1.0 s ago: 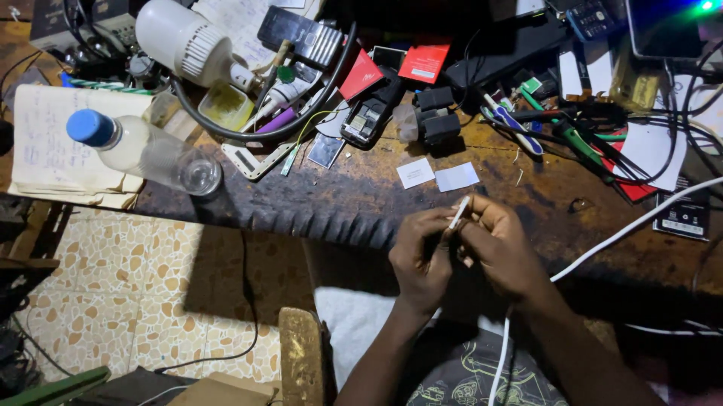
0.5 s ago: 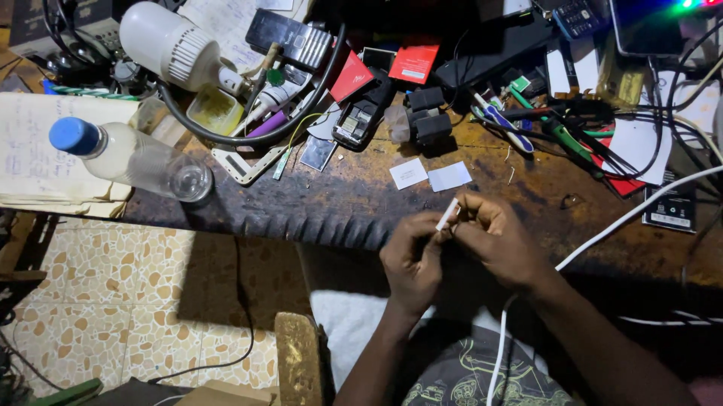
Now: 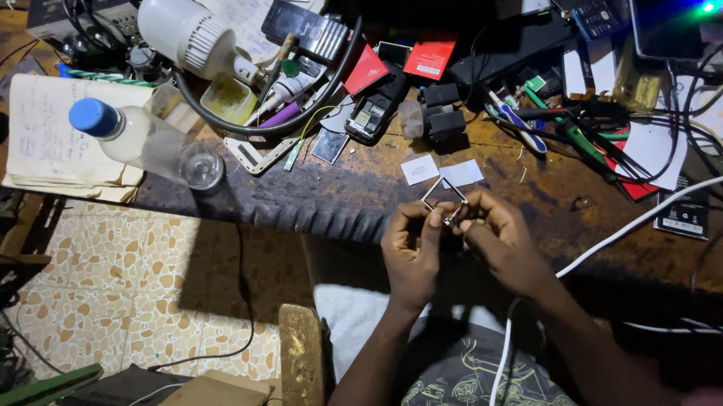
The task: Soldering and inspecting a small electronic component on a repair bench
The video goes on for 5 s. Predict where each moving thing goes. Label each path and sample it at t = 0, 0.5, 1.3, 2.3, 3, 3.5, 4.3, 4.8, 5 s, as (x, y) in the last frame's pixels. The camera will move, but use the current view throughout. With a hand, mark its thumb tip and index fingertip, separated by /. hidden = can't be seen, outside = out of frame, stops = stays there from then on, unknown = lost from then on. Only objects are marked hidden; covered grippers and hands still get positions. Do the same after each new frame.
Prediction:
small white rectangular screen frame: (444, 200) (444, 200) (449, 201) (450, 193) (435, 186) (363, 159) (372, 159) stops
tiny LED flex strip: (452, 218) (452, 217) (456, 214) (451, 211) (480, 212) (499, 241) (502, 265) (513, 290) (510, 283)
left hand: (439, 212)/(441, 220) (437, 210)/(440, 218) (435, 209)/(439, 217) (437, 206)/(440, 211) (422, 194)/(424, 201) (371, 164)/(353, 164) (492, 269)/(495, 270) (502, 282)/(505, 293) (512, 290)/(508, 292)
right hand: (459, 223)/(454, 219) (462, 216)/(462, 223) (481, 208)/(481, 210) (462, 210)/(459, 202) (491, 212)/(493, 210) (504, 257)/(509, 244) (516, 277)/(514, 264) (528, 282)/(513, 282) (517, 288)/(514, 281)

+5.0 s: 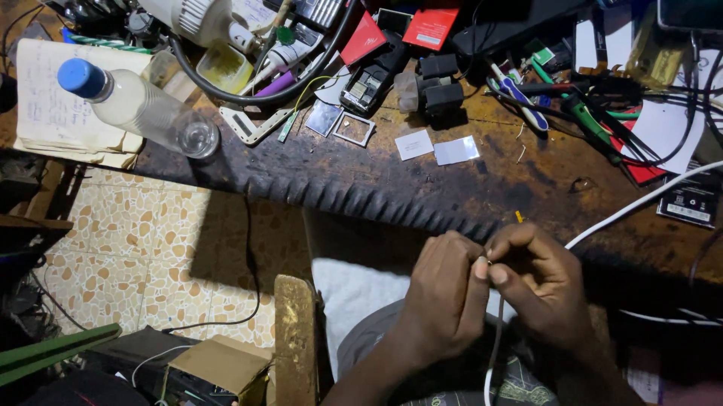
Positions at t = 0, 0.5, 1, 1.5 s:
tiny LED flex strip: (488, 261) (488, 259) (497, 277) (496, 271)
right hand: (496, 266)/(495, 260) (500, 264)/(496, 261) (505, 250)/(502, 269) (500, 249)/(500, 266)

